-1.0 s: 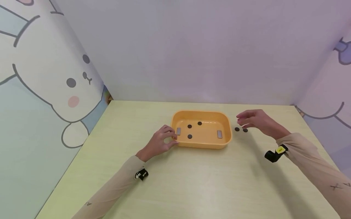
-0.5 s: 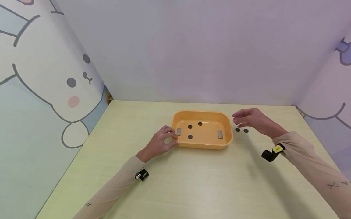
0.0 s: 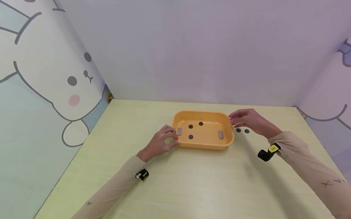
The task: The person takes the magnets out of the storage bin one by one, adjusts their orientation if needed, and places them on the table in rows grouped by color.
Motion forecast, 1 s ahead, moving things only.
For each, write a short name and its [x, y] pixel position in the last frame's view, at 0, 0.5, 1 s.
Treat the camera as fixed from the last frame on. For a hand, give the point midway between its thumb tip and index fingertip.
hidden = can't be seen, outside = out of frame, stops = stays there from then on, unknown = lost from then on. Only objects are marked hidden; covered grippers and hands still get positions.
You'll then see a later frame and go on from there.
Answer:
right hand: [232, 120] [226, 119] [221, 119]

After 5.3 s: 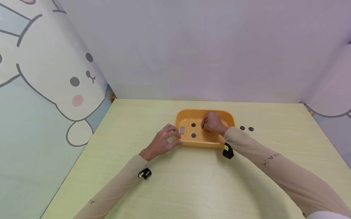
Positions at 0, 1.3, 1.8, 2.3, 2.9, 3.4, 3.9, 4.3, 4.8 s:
round black magnet: [203, 127] [204, 126] [204, 126] [205, 126] [209, 124] [212, 123] [217, 122] [220, 122] [224, 122]
right hand: [204, 128] [206, 125] [205, 126] [207, 125] [210, 124] [214, 123] [219, 122] [222, 122] [226, 122]

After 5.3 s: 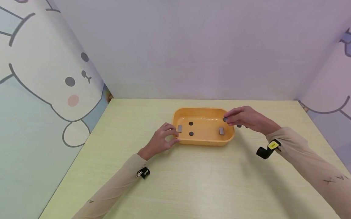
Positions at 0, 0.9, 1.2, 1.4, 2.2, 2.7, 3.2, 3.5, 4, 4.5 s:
round black magnet: [225, 120] [234, 118] [238, 118] [241, 118] [247, 118] [251, 118] [253, 118] [254, 120] [257, 121] [258, 123]
right hand: [228, 119] [237, 117] [241, 117] [244, 117] [251, 117] [255, 117] [257, 118] [259, 118] [262, 120] [263, 122]

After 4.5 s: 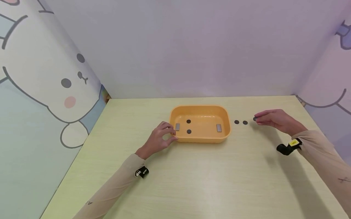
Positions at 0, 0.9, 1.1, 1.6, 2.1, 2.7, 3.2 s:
right hand: [260, 118] [255, 121] [254, 122] [255, 123] [255, 122] [254, 114] [248, 111]

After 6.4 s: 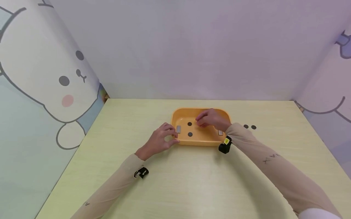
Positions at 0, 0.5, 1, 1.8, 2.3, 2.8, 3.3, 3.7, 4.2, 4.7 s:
round black magnet: [190, 124] [190, 124] [190, 124] [193, 122] [197, 121] [203, 120] [208, 119] [213, 119] [216, 118] [223, 118]
right hand: [198, 122] [191, 124] [189, 125] [193, 122] [198, 120] [204, 119] [209, 118] [215, 118] [218, 117] [225, 117]

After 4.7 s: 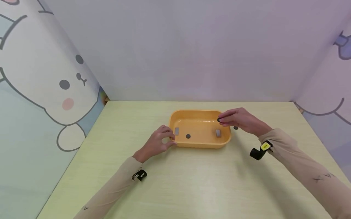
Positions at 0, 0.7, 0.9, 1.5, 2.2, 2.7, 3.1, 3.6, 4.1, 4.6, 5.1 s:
round black magnet: [219, 120] [225, 120] [227, 120] [236, 120] [246, 122] [254, 121] [259, 122] [261, 124] [262, 126] [261, 127] [261, 128]
right hand: [222, 119] [228, 119] [231, 119] [240, 119] [250, 121] [258, 121] [265, 122] [267, 124] [267, 125] [265, 126] [263, 128]

